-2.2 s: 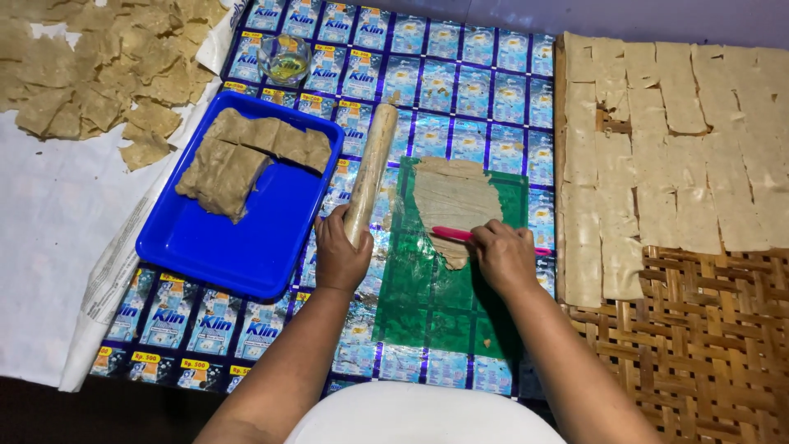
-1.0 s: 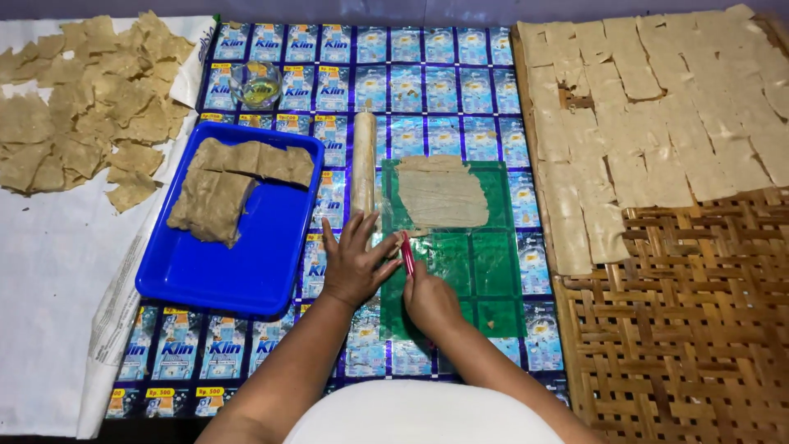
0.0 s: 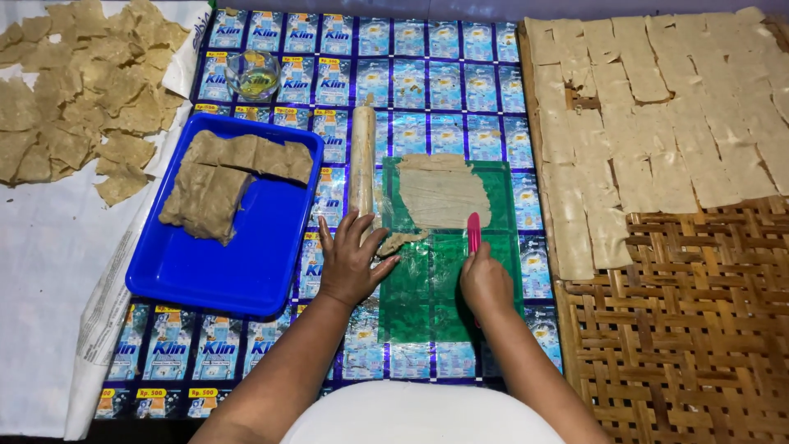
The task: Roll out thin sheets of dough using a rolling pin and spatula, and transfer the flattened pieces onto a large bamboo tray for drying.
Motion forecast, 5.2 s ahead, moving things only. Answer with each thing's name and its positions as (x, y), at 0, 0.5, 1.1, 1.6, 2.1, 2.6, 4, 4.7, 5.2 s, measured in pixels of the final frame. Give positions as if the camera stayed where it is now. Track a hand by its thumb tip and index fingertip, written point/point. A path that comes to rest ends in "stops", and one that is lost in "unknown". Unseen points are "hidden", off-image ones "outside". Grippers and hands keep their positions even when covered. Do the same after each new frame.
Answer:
pink spatula: (476, 259) (475, 226) (471, 227) (442, 268) (440, 248) (440, 208) (499, 150) (508, 190) (493, 203)
left hand: (399, 254)/(386, 231) (396, 251)/(385, 228) (388, 248)/(381, 228) (382, 247)/(382, 227) (382, 247)/(381, 225) (382, 245)/(381, 225) (381, 242)/(379, 224) (382, 228)/(391, 209) (408, 178)/(433, 192)
right hand: (472, 257)/(478, 257) (473, 222)/(478, 224) (468, 225)/(473, 229) (439, 264)/(447, 259) (439, 241)/(445, 240) (438, 200)/(443, 201) (490, 146)/(486, 154) (502, 181)/(508, 191) (484, 202)/(485, 203)

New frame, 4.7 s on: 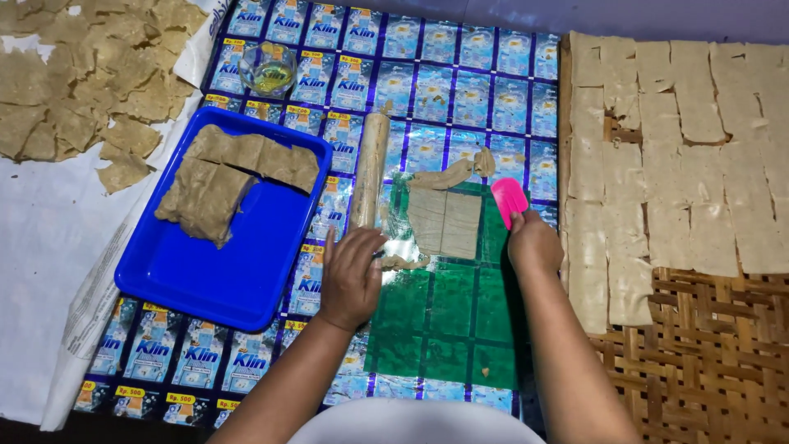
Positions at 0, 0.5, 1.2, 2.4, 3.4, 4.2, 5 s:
pink spatula: (520, 224) (501, 241) (541, 268) (540, 273) (540, 273) (544, 277) (463, 258)
rectangular dough piece: (461, 226) (465, 228) (438, 253) (688, 325) (693, 311) stops
left hand: (376, 260)/(388, 238) (415, 200)/(440, 215) (425, 223)/(432, 239) (757, 291)/(701, 297) (759, 259)/(714, 257) (402, 296)/(403, 272) (397, 298)/(386, 263)
right hand: (516, 214)/(521, 223) (492, 237)/(493, 236) (518, 313)/(535, 288) (548, 434)/(543, 412) (545, 434)/(543, 411) (529, 325)/(533, 308) (468, 270)/(455, 257)

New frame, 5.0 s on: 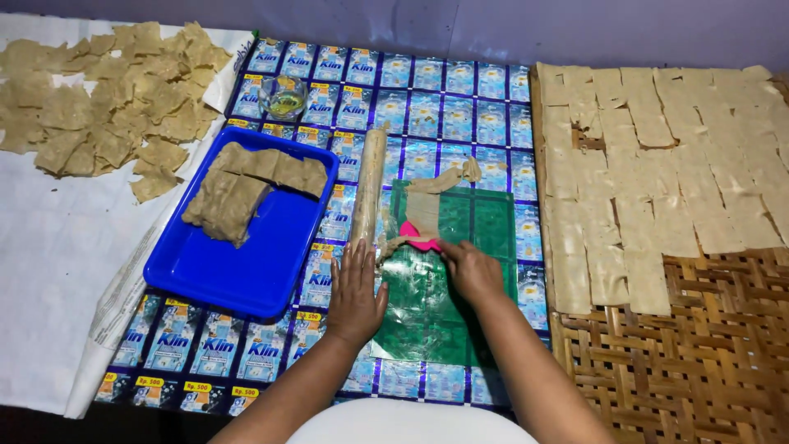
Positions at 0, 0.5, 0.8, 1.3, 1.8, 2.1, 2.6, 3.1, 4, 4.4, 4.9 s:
wooden rolling pin: (367, 201) (367, 201) (367, 201) (367, 201) (367, 201) (367, 201) (367, 201) (367, 201) (365, 184) (394, 189) (442, 195)
pink spatula: (444, 248) (478, 226) (512, 201) (477, 192) (476, 236) (482, 226) (488, 236) (501, 235) (457, 271) (424, 308) (424, 308)
ragged beige dough sheet: (423, 213) (429, 189) (430, 189) (434, 199) (434, 188) (439, 187) (458, 185) (468, 175) (458, 159) stops
small dough trimming: (390, 248) (390, 248) (403, 224) hidden hidden hidden hidden hidden hidden hidden hidden
left hand: (384, 284)/(373, 251) (380, 277)/(384, 255) (402, 240)/(400, 232) (419, 221)/(432, 205) (411, 192)/(414, 172) (414, 199)/(415, 181) (435, 207)/(454, 185) (443, 209)/(451, 185) (379, 203)/(361, 163) (369, 228)/(365, 188) (436, 207)/(444, 173)
right hand: (449, 258)/(437, 248) (485, 229)/(477, 234) (514, 202)/(513, 206) (488, 201)/(476, 196) (480, 245)/(483, 251) (494, 253)/(480, 230) (492, 259)/(494, 250) (502, 262)/(501, 255) (471, 298)/(455, 265) (475, 257)/(469, 234) (472, 186)/(479, 173)

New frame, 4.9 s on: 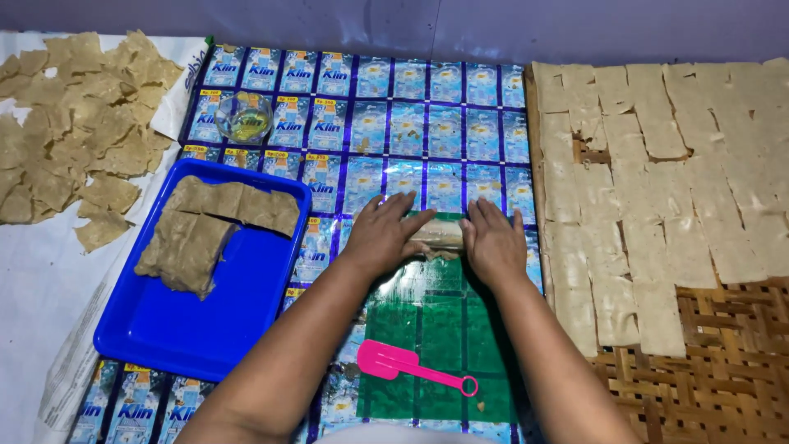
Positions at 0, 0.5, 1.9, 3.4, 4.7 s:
wooden rolling pin: (432, 233) (439, 240) (436, 233) (434, 245) (438, 258)
left hand: (426, 249)/(432, 211) (424, 234)/(413, 201) (408, 206)/(399, 176) (415, 225)/(399, 192) (411, 242)/(407, 217)
right hand: (464, 222)/(470, 204) (465, 240)/(490, 208) (463, 207)/(486, 179) (457, 271)/(462, 226) (467, 259)/(475, 228)

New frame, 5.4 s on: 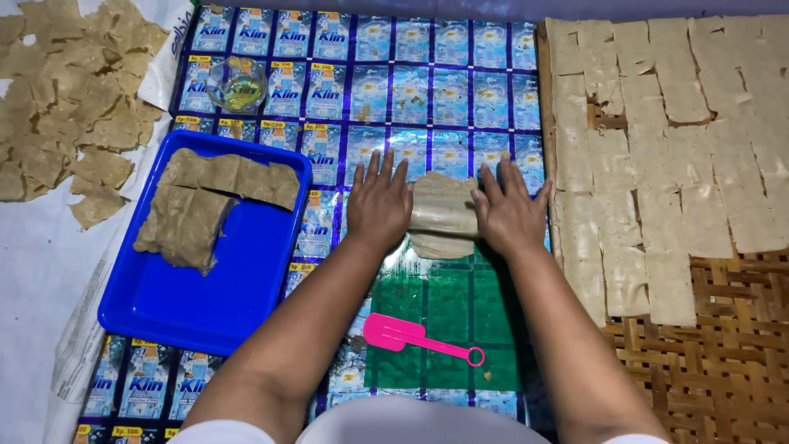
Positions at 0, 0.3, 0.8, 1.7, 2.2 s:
wooden rolling pin: (441, 216) (440, 222) (439, 261) (435, 261) (440, 208)
left hand: (410, 186)/(404, 163) (406, 198)/(402, 168) (400, 280)/(397, 245) (405, 272)/(392, 234) (406, 151)/(389, 126)
right hand: (475, 192)/(485, 167) (472, 199)/(489, 170) (470, 283)/(495, 243) (467, 278)/(485, 239) (477, 153)/(492, 127)

